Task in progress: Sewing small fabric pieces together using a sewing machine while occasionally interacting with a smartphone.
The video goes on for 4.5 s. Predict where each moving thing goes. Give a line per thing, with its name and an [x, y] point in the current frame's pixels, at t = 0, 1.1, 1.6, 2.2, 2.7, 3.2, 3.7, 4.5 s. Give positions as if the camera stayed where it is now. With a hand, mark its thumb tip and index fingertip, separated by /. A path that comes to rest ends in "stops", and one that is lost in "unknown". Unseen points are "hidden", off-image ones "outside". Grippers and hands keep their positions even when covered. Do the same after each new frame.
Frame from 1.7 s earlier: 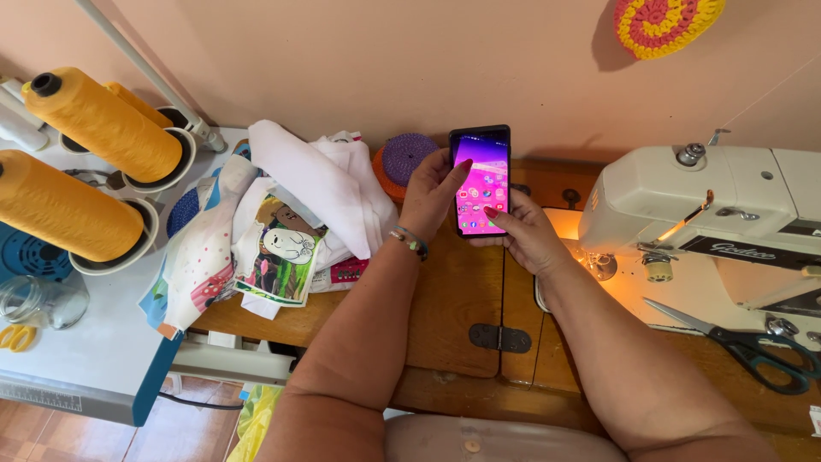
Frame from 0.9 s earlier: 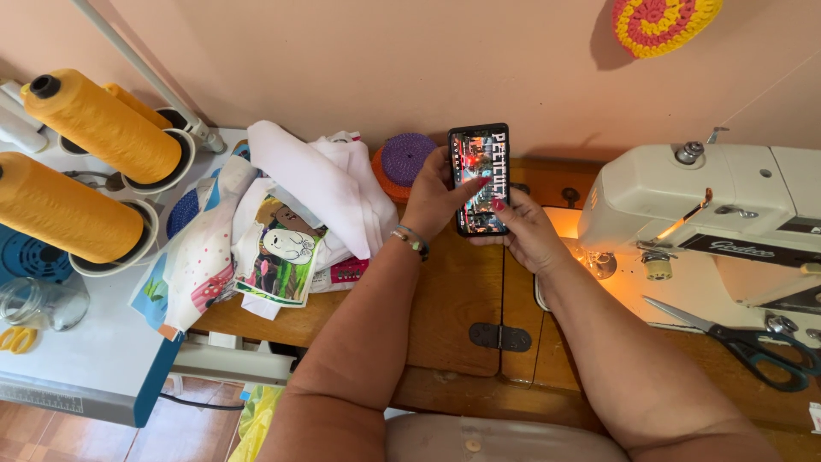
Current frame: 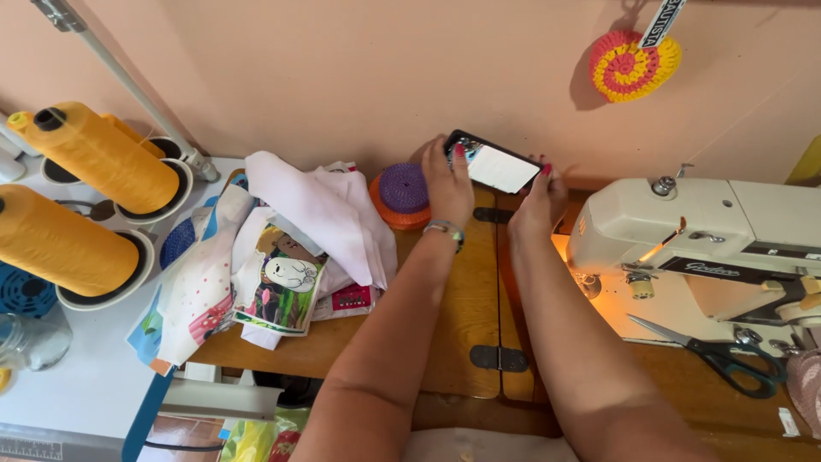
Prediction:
left hand: [460, 148]/[444, 139] [468, 180]/[458, 145] [469, 171]/[454, 164] [475, 163]/[456, 159] [470, 169]/[444, 167] [481, 251]/[458, 241] [454, 372]/[438, 376] [448, 375]/[430, 377]
right hand: [547, 165]/[548, 157] [536, 184]/[548, 165] [527, 183]/[547, 169] [524, 182]/[547, 167] [522, 182]/[546, 167] [503, 185]/[546, 164] [494, 177]/[544, 170] [515, 165]/[553, 169]

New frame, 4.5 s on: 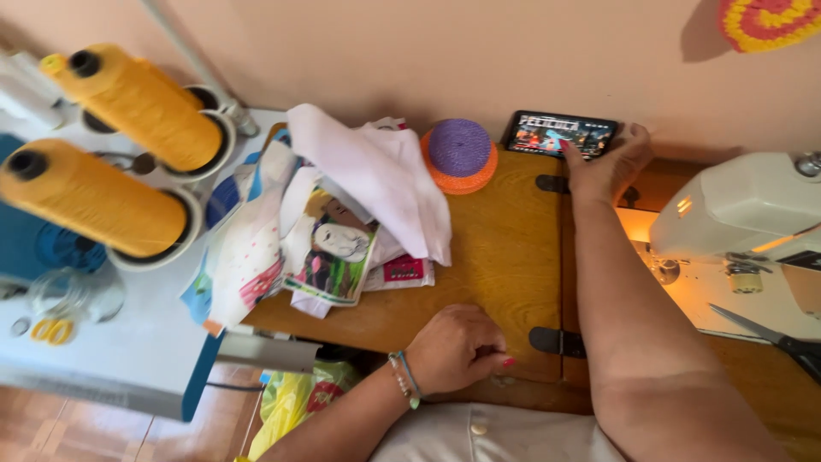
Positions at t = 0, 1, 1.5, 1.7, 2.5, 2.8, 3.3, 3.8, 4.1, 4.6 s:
plain white fabric panel: [395, 149] [395, 149] [395, 149] [395, 149] [404, 161] [406, 162] [367, 165] [333, 165] [338, 151] [528, 402]
folded white fabric piece: [372, 177] [372, 177] [365, 180] [362, 175] [327, 155] [391, 201] [367, 209] [408, 186] [407, 179] [432, 168]
left hand: [513, 358]/[493, 359] [346, 214]/[299, 213] [339, 223]/[316, 191] [382, 229]/[382, 214] [393, 183]/[387, 171] [387, 166]/[384, 165] [330, 196]/[320, 190] [271, 128]/[282, 102] outside [606, 329]/[580, 319]
right hand: [590, 123]/[634, 129] [431, 312]/[417, 307] [423, 215]/[423, 207] [410, 214]/[422, 207] [402, 230]/[390, 221] [396, 240]/[383, 231] [384, 216]/[396, 203] [423, 178]/[426, 158] [434, 177]/[425, 163] [619, 357]/[619, 343]

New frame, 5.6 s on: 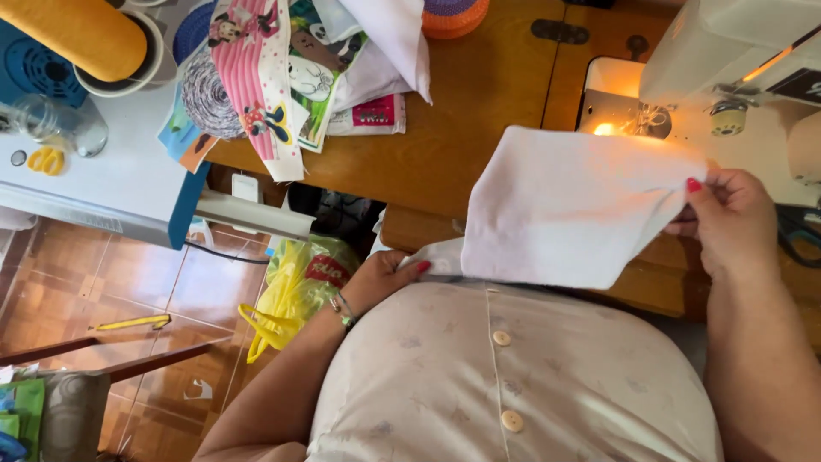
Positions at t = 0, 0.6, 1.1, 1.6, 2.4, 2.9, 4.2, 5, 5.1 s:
plain white fabric panel: [571, 208] [575, 204] [576, 216] [586, 211] [591, 208] [591, 209] [584, 180] [602, 182] [614, 189]
blue Paw Patrol print fabric: [436, 258] [282, 113] [405, 5] [495, 69] stops
scissors with dark green handles: [798, 231] [798, 231] [798, 231] [798, 231] [798, 231] outside outside stops
left hand: [424, 263]/[400, 282] [204, 53]/[213, 85] [585, 149]/[584, 121] [632, 141]/[633, 128] [616, 147]/[618, 132] [586, 227]/[612, 170] [539, 147]/[556, 94] [519, 148]/[516, 135] [527, 187]/[507, 181]
right hand: [693, 178]/[699, 184] [667, 192]/[673, 175] [652, 146]/[674, 134] [653, 165]/[664, 158] [693, 117]/[699, 112] [753, 201]/[749, 176] [680, 173]/[673, 152] [677, 153]/[677, 129] [685, 142]/[696, 113]

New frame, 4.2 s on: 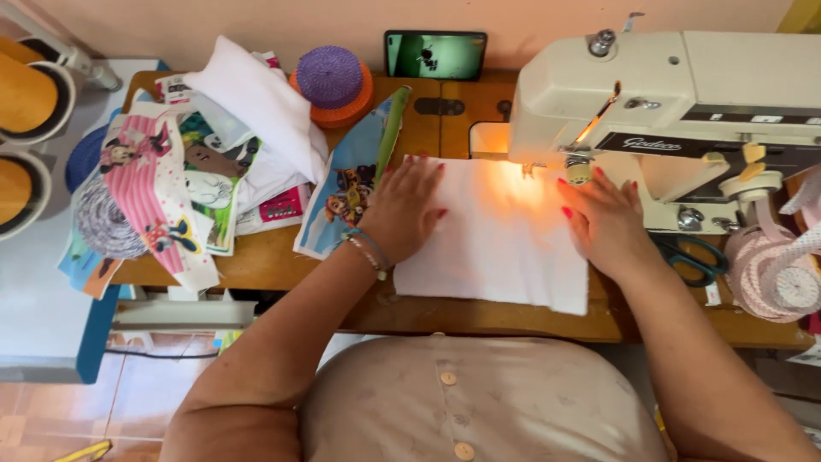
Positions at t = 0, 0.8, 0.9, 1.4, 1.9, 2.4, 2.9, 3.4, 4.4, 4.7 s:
plain white fabric panel: [494, 234] [510, 236] [521, 242] [522, 244] [515, 232] [521, 244] [519, 213] [520, 206] [364, 166] [364, 166]
left hand: [445, 215]/[447, 168] [429, 216]/[425, 205] [442, 252]/[425, 248] [510, 194]/[519, 172] [492, 207]/[488, 166] [518, 229]/[498, 172] [507, 188]/[503, 141] [514, 220]/[507, 167] [338, 215]/[326, 191] [362, 215]/[353, 190]
right hand: [571, 215]/[561, 197] [560, 201]/[556, 179] [564, 191]/[568, 164] [555, 204]/[568, 174] [549, 222]/[560, 195] [545, 211]/[562, 190] [569, 179]/[569, 164] [570, 217]/[566, 202] [578, 246]/[568, 238] [455, 251]/[440, 221]

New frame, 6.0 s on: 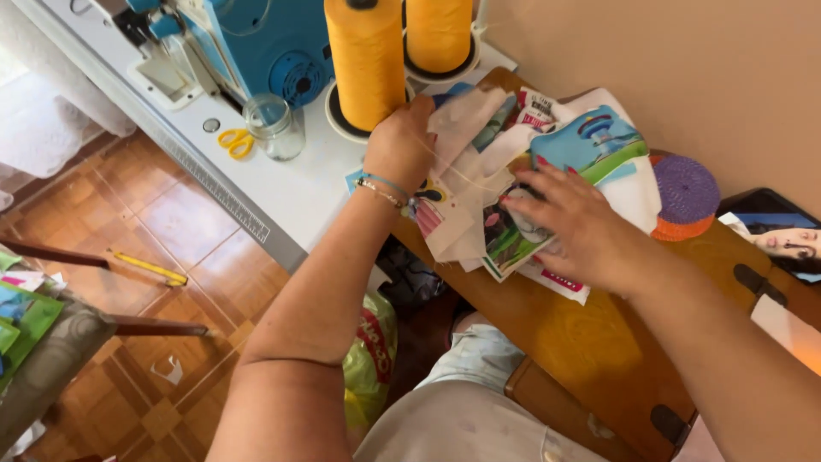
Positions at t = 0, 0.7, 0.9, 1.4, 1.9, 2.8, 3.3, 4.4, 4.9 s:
blue Paw Patrol print fabric: [588, 144] [579, 151] [579, 151] [579, 151] [579, 151] [602, 122] [591, 115] hidden hidden
pink Minnie Mouse print fabric: [459, 173] [441, 173] [438, 172] [424, 175] [404, 176] [391, 187] stops
cartoon bears print fabric: [516, 231] [509, 219] [517, 218] [502, 221] [496, 220] [576, 158] [593, 147] hidden hidden
floral Stitch print fabric: hidden hidden hidden hidden hidden [502, 219] [522, 217] [604, 158] [593, 159]
left hand: [427, 139]/[426, 121] [436, 222]/[459, 219] [428, 226]/[438, 231] [379, 210]/[379, 219] [342, 195]/[346, 211] [447, 251]/[457, 243] [491, 262]/[497, 254] [509, 258]/[511, 242] [520, 258]/[517, 241]
right hand: [542, 253]/[506, 202] [517, 247]/[514, 242] [512, 317]/[507, 311] [507, 270]/[505, 242] [515, 252]/[513, 245] [631, 141]/[633, 152] [663, 153]/[678, 139] [657, 145]/[662, 144] [654, 154]/[685, 132]

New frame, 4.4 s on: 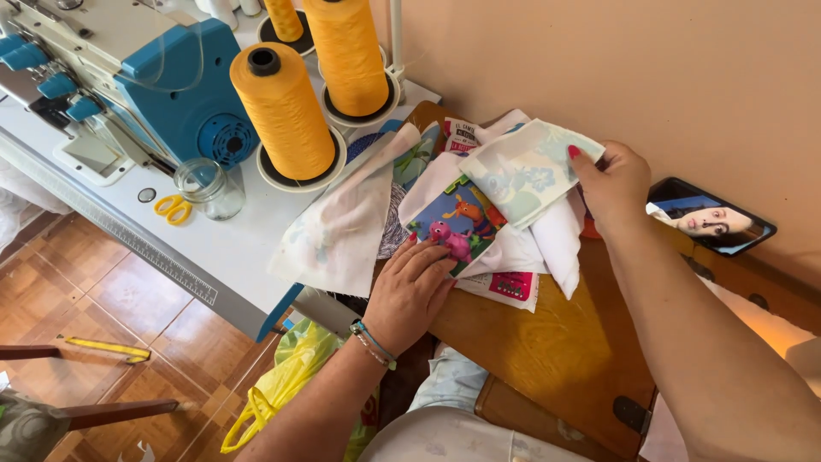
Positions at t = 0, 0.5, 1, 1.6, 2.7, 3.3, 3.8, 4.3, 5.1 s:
floral Stitch print fabric: [530, 171] [519, 174] [521, 164] hidden [567, 193] stops
Backyardigans print fabric strip: [458, 225] [458, 225] [472, 197] [598, 216] outside outside outside stops
left hand: [454, 278]/[453, 263] [465, 277]/[460, 261] [454, 204]/[457, 204] [652, 135]/[654, 119] outside [667, 433]/[671, 434] [647, 382]/[642, 376] [646, 377]/[647, 364] [651, 377]/[658, 363]
right hand: [572, 153]/[577, 152] [570, 161]/[592, 139] [511, 217]/[486, 187] [527, 223]/[509, 200] outside outside outside outside outside

